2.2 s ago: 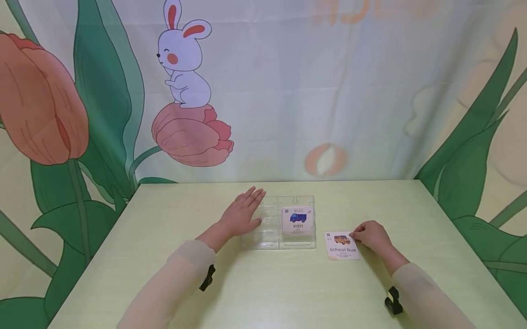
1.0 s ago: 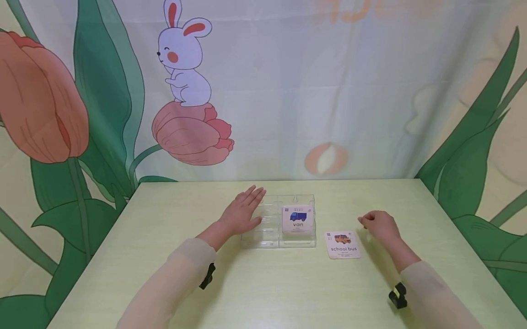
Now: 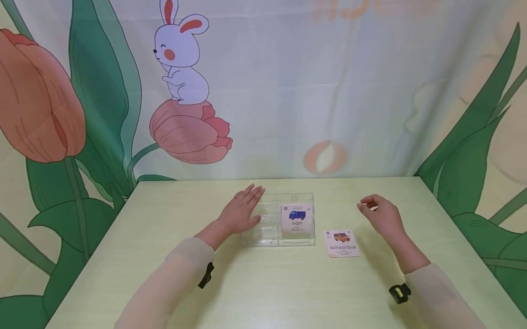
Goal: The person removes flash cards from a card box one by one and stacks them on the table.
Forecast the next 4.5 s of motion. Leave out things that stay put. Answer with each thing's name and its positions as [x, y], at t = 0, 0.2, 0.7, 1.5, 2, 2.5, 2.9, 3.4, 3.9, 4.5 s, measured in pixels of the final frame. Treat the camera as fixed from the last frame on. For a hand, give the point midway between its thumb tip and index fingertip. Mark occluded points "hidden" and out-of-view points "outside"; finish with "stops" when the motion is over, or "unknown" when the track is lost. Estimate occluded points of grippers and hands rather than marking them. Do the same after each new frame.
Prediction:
right hand: [344, 200] [340, 197] [323, 198] [305, 201] [302, 202] [300, 201] [299, 202] [300, 203] [300, 202] [302, 198]

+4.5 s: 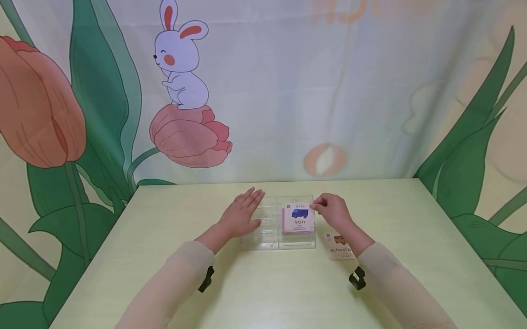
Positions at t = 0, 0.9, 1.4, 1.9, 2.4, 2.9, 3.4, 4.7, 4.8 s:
van flash card: [300, 218] [302, 212] [302, 205] [307, 201] [321, 202] [337, 212] [341, 222] [342, 243] [342, 243]
right hand: [301, 201] [303, 194] [303, 189] [308, 185] [322, 186] [334, 194] [337, 203] [335, 221] [336, 221]

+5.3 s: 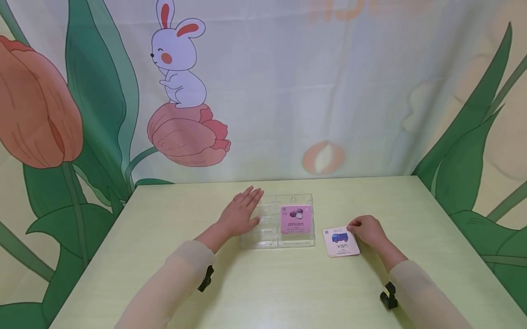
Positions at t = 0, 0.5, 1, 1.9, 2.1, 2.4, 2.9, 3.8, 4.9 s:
right hand: [335, 221] [335, 223] [335, 224] [335, 224] [335, 225] [335, 225] [339, 216] [339, 197] [320, 193]

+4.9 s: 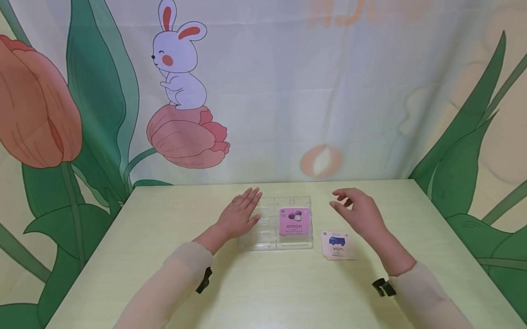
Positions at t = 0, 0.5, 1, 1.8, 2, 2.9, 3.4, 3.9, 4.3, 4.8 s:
right hand: [319, 196] [305, 200] [298, 203] stops

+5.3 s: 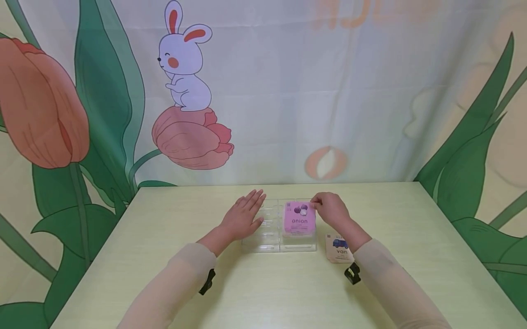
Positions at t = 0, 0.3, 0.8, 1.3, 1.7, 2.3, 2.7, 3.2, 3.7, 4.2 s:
pink onion flash card: [300, 216] [300, 214] [301, 213] [301, 211] [303, 209] [305, 205] [310, 203] [315, 202] [322, 200] [327, 201]
right hand: [301, 200] [301, 198] [301, 196] [302, 193] [304, 191] [305, 188] [310, 186] [316, 185] [322, 184] [327, 185]

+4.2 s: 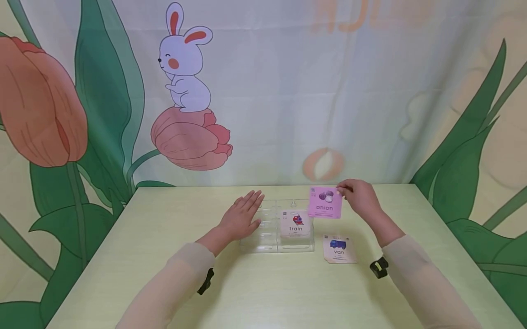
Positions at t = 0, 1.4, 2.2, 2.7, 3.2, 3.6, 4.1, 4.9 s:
pink onion flash card: [324, 202] [339, 214] [340, 231] [340, 239] [340, 244] stops
right hand: [324, 186] [337, 196] [337, 211] [336, 218] [335, 223] [333, 226] stops

